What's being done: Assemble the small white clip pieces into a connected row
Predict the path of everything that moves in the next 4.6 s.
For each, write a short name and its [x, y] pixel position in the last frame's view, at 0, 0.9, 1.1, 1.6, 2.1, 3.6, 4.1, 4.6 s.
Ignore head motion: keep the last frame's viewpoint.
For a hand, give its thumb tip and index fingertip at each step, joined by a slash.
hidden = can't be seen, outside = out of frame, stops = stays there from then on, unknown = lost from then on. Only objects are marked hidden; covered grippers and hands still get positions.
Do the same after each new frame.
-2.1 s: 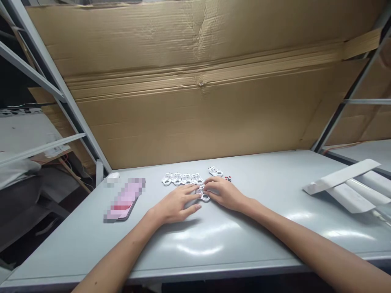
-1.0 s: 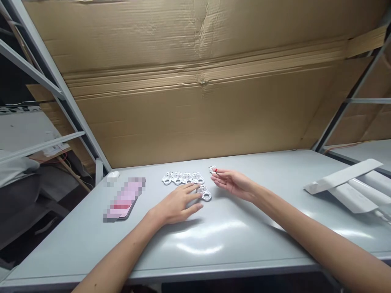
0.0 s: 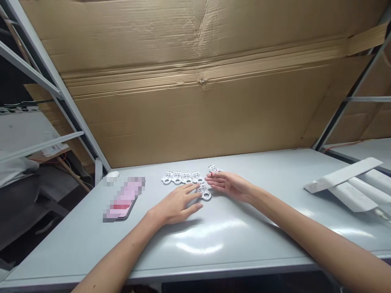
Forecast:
white ring clip piece: [205, 193] [205, 193] [205, 193] [205, 194] [206, 195] [206, 176] stops
left hand: [201, 206]/[205, 196] [201, 207]/[205, 196] [201, 207]/[205, 196] [201, 204]/[204, 196] [200, 203]/[205, 196] [199, 200]/[198, 184] [198, 198]/[197, 184] [197, 196]/[196, 186]
right hand: [212, 174]/[209, 176] [222, 172]/[218, 174] [227, 175]/[224, 179] [228, 176]/[224, 176] [207, 204]/[201, 189] [210, 191]/[204, 185] [212, 182]/[209, 172] [219, 175]/[213, 172]

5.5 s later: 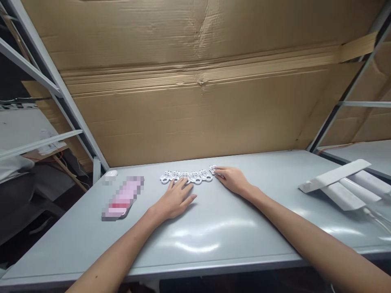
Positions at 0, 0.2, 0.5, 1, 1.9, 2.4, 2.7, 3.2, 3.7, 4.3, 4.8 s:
white ring clip piece: [213, 169] [213, 170] [214, 169] [202, 191] [200, 194] stops
right hand: [217, 174]/[213, 177] [217, 174]/[213, 178] [221, 171]/[215, 174] [210, 185]/[204, 191] [205, 193]/[200, 196] [204, 192]/[201, 197] [204, 186]/[201, 190] [210, 177]/[206, 172] [215, 175]/[207, 174] [223, 164]/[217, 163] [227, 173]/[223, 173]

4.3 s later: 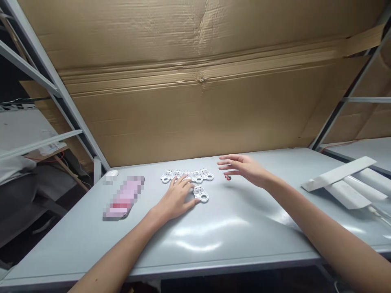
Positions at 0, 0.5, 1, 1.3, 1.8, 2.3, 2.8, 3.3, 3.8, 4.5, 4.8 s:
white ring clip piece: [201, 195] [201, 194] [202, 195] [210, 179] [216, 169] stops
left hand: [198, 200]/[196, 191] [198, 200]/[198, 190] [181, 184]/[175, 175] [182, 187]/[176, 178] [182, 188]/[177, 178] [182, 189]/[179, 179] [186, 191]/[185, 183] [186, 191]/[185, 183] [190, 194]/[192, 183] [190, 191]/[186, 179] [191, 191]/[186, 179]
right hand: [224, 163]/[219, 162] [228, 172]/[225, 172] [202, 204]/[194, 191] [210, 186]/[203, 174] [216, 174]/[211, 165] [212, 181]/[208, 168] [215, 181]/[208, 167] [213, 184]/[205, 174] [202, 198]/[197, 181] [204, 193]/[198, 180] [203, 192]/[198, 179]

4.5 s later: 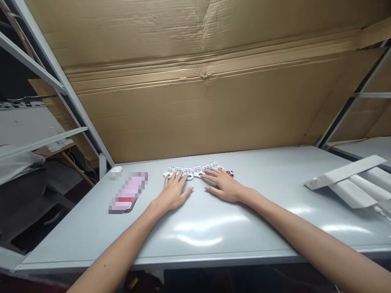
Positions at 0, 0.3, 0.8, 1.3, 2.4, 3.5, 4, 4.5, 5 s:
white ring clip piece: [169, 172] [169, 172] [169, 172] [169, 172] [171, 171] [195, 192] [194, 190] [197, 188] [202, 186]
left hand: [192, 188]/[188, 176] [192, 187]/[188, 175] [192, 185]/[189, 174] [194, 187]/[195, 183] [173, 176]/[173, 167] [197, 203]/[198, 183] [194, 197]/[195, 183] [195, 199]/[200, 189] [200, 200]/[203, 189]
right hand: [205, 189]/[199, 177] [205, 189]/[200, 176] [204, 189]/[199, 175] [206, 197]/[200, 187] [208, 198]/[203, 189] [227, 171]/[226, 174] [229, 168]/[227, 170] [227, 168]/[221, 169] [211, 170]/[209, 168]

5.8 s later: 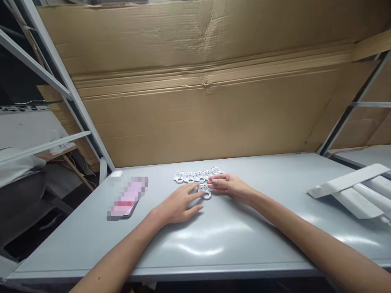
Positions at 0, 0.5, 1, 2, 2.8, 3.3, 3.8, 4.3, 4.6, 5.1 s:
white ring clip piece: [205, 191] [206, 192] [206, 193] [196, 196] [170, 186] [171, 176] stops
white ring clip piece: [179, 177] [179, 177] [179, 177] [179, 177] [179, 177] [179, 177] [179, 177] [180, 175] [180, 183] [180, 186]
left hand: [201, 208]/[207, 195] [201, 210]/[207, 198] [202, 211]/[207, 200] [200, 203]/[197, 194] [170, 190]/[170, 180] [170, 184]/[172, 175] [180, 189]/[172, 179] [185, 190]/[185, 181] [186, 187]/[188, 185] [182, 190]/[184, 185]
right hand: [210, 182]/[209, 184] [210, 186]/[206, 188] [211, 191]/[206, 196] [205, 204]/[192, 196] [206, 205]/[199, 203] [206, 206]/[197, 200] [206, 206]/[197, 199] [215, 186]/[210, 187] [235, 174]/[233, 176] [237, 178]/[234, 180]

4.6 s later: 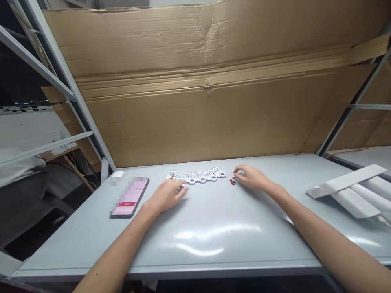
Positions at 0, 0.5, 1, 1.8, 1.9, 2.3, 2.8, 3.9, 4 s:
white ring clip piece: [181, 183] [182, 186] [184, 185] [186, 190] [193, 194] [200, 194] [202, 193] [209, 194] [209, 193]
left hand: [187, 187]/[189, 185] [184, 190]/[185, 185] [186, 189]/[183, 183] [189, 195]/[185, 192] [195, 199]/[192, 193] [203, 202]/[201, 190] [206, 207]/[206, 190] [205, 211]/[209, 200] [206, 211]/[209, 200]
right hand: [235, 174]/[233, 176] [237, 178]/[235, 180] [236, 177]/[233, 180] [214, 175]/[214, 177] [213, 176]/[213, 177] [215, 175]/[213, 175] [213, 179]/[211, 180] [212, 192]/[208, 196] [212, 192]/[208, 195]

